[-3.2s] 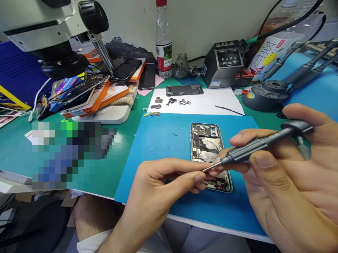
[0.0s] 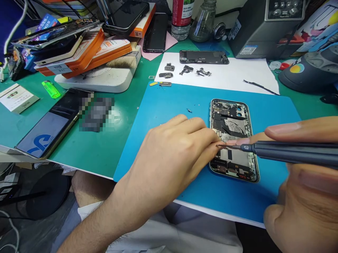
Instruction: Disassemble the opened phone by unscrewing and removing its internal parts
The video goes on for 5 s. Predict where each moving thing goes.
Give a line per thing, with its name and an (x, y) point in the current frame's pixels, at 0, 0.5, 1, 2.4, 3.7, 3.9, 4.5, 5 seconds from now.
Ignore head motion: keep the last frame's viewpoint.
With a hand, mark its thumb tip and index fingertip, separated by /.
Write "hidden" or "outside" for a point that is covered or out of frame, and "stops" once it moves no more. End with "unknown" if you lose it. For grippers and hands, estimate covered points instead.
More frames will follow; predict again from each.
dark gray precision screwdriver: hidden hidden (300, 144) hidden hidden hidden outside (218, 130)
left hand: (221, 142)/(214, 149) (219, 143)/(215, 149) (222, 141)/(214, 144) (221, 140)/(211, 145) (221, 143)/(214, 147) (220, 148)/(219, 149) (205, 164)/(218, 157) (162, 141)/(172, 140)

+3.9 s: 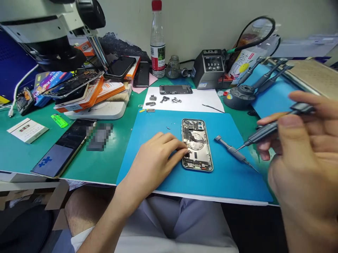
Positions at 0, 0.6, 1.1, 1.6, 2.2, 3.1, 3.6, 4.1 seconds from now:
dark gray precision screwdriver: (272, 129) (265, 127) (174, 139) (185, 136) (199, 134) (196, 136) (196, 137) (229, 132)
left hand: (185, 150)/(186, 151) (177, 162)/(186, 156) (148, 149)/(154, 149) (143, 145)/(148, 141) (176, 149)/(183, 142) (173, 153)/(181, 142) (173, 152)/(181, 143) (178, 157)/(185, 153)
right hand: (269, 115)/(286, 91) (254, 125)/(278, 102) (171, 138)/(169, 129) (185, 132)/(187, 113) (205, 125)/(206, 111) (201, 127)/(201, 115) (201, 129)/(201, 115) (218, 134)/(248, 107)

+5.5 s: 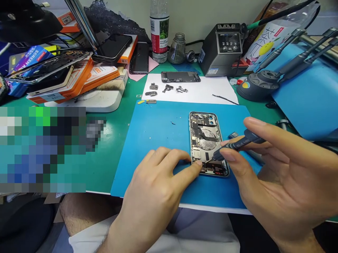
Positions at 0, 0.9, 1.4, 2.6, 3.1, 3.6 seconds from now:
dark gray precision screwdriver: (232, 146) (226, 149) (246, 142) (244, 144) (245, 144) (253, 146)
left hand: (190, 169)/(202, 163) (191, 169)/(202, 163) (203, 172)/(201, 167) (199, 167)/(201, 164) (200, 167)/(202, 165) (197, 167)/(200, 162)
right hand: (222, 152)/(251, 120) (223, 145)/(238, 127) (241, 144)/(282, 97) (235, 149)/(256, 105) (233, 146)/(254, 104) (228, 155)/(254, 123)

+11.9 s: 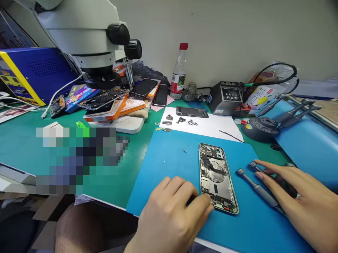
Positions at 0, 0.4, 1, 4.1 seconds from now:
dark gray precision screwdriver: (275, 180) (282, 173) (268, 183) (253, 164)
gray precision screwdriver: (261, 192) (261, 192) (261, 192) (275, 173)
left hand: (212, 199)/(209, 199) (221, 208)/(211, 198) (192, 186)/(199, 198) (202, 195)/(208, 183)
right hand: (257, 176)/(251, 162) (270, 170)/(268, 150) (261, 181)/(252, 165) (264, 173)/(261, 166)

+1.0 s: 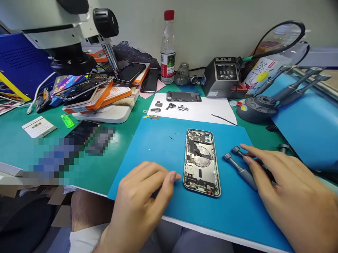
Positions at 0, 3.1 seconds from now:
dark gray precision screwdriver: (256, 164) (239, 145)
gray precision screwdriver: (246, 175) (258, 154)
left hand: (170, 171)/(179, 182) (182, 179)/(190, 168)
right hand: (248, 163)/(241, 148) (249, 155)/(248, 147)

